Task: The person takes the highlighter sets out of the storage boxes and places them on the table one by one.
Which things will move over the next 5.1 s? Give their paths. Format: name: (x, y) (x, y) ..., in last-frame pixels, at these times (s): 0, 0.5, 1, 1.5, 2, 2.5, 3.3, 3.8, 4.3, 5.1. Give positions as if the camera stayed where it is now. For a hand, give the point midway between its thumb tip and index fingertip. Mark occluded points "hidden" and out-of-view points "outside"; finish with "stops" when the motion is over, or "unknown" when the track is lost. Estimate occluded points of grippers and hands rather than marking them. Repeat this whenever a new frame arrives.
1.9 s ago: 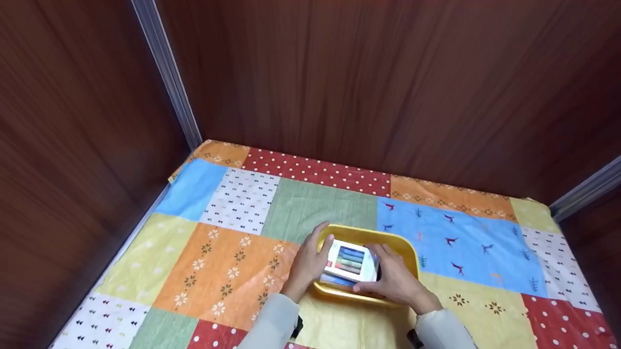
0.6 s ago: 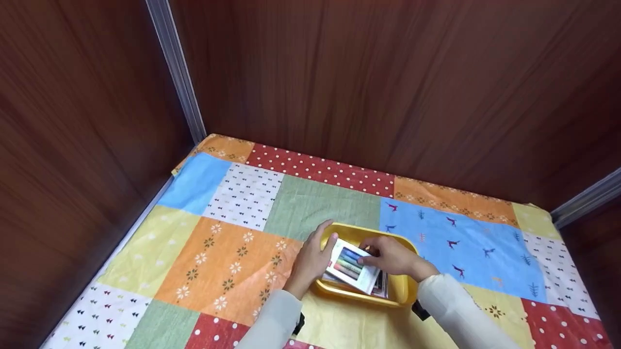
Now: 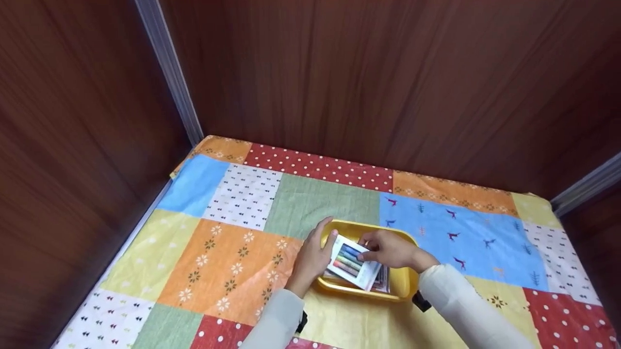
white cardboard highlighter box: (353, 262) (359, 255) (371, 251) (388, 243) (410, 244) (433, 242) (446, 250) (446, 266) (438, 277) (438, 280)
right hand: (363, 252) (370, 248) (382, 247) (399, 241) (421, 244) (443, 241) (458, 249) (460, 266) (449, 277) (450, 282)

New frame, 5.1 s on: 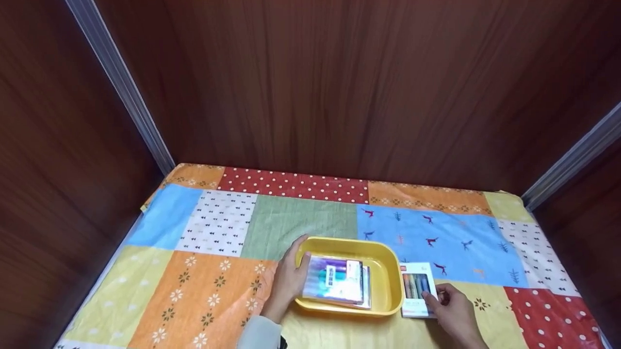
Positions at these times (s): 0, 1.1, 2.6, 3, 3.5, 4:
white cardboard highlighter box: (418, 289) (417, 292) (402, 293) stops
right hand: (432, 289) (435, 289) (388, 257) (373, 259) (360, 259) (346, 257)

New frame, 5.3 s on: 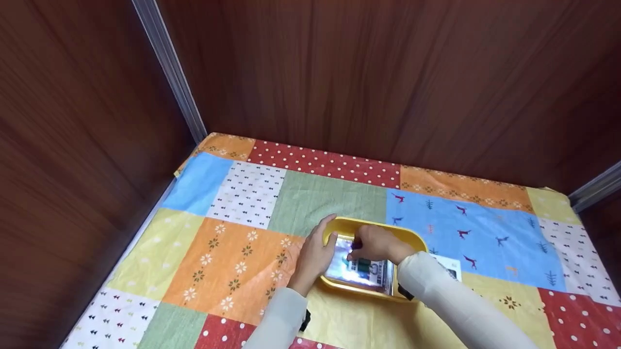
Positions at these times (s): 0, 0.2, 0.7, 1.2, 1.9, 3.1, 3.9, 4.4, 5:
clear pack of blue, green and purple highlighters: (357, 263) (357, 263) (358, 262) (366, 261) (375, 261) (381, 250) (400, 246) (417, 243) (436, 244)
right hand: (356, 253) (356, 252) (359, 251) (367, 248) (373, 248) (382, 236) (402, 233) (421, 229) (443, 229)

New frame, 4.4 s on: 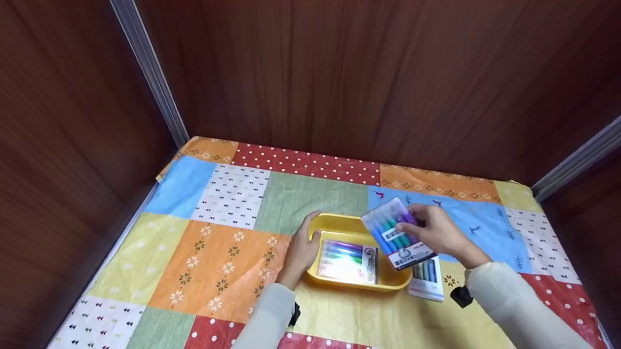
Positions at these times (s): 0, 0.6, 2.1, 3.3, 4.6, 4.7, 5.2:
clear pack of blue, green and purple highlighters: (398, 234) (415, 233) (462, 244) (467, 268) stops
right hand: (401, 220) (420, 219) (468, 228) (475, 255) (483, 261) (482, 264) (481, 257)

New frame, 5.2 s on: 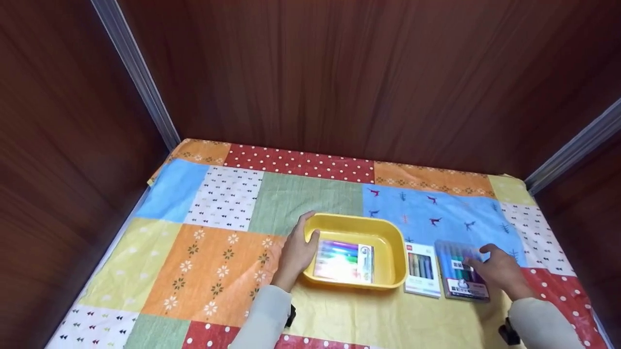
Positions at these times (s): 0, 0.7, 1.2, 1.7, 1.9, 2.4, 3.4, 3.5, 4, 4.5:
right hand: (477, 252) (449, 238) (421, 229) (392, 234) (381, 236) (360, 238) (338, 249) stops

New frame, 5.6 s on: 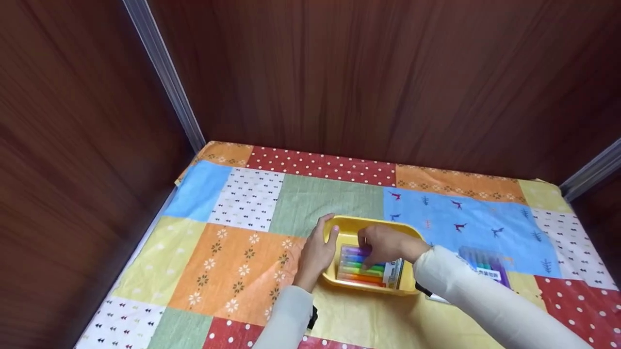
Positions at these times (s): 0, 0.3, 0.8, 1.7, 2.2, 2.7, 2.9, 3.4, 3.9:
clear pack of neon rainbow highlighters: (370, 267) (372, 270) (373, 270) (378, 263) (387, 252) (402, 245) (411, 243) (445, 243) (485, 247)
right hand: (367, 256) (371, 260) (372, 261) (381, 252) (389, 241) (406, 229) (416, 228) (452, 229) (491, 233)

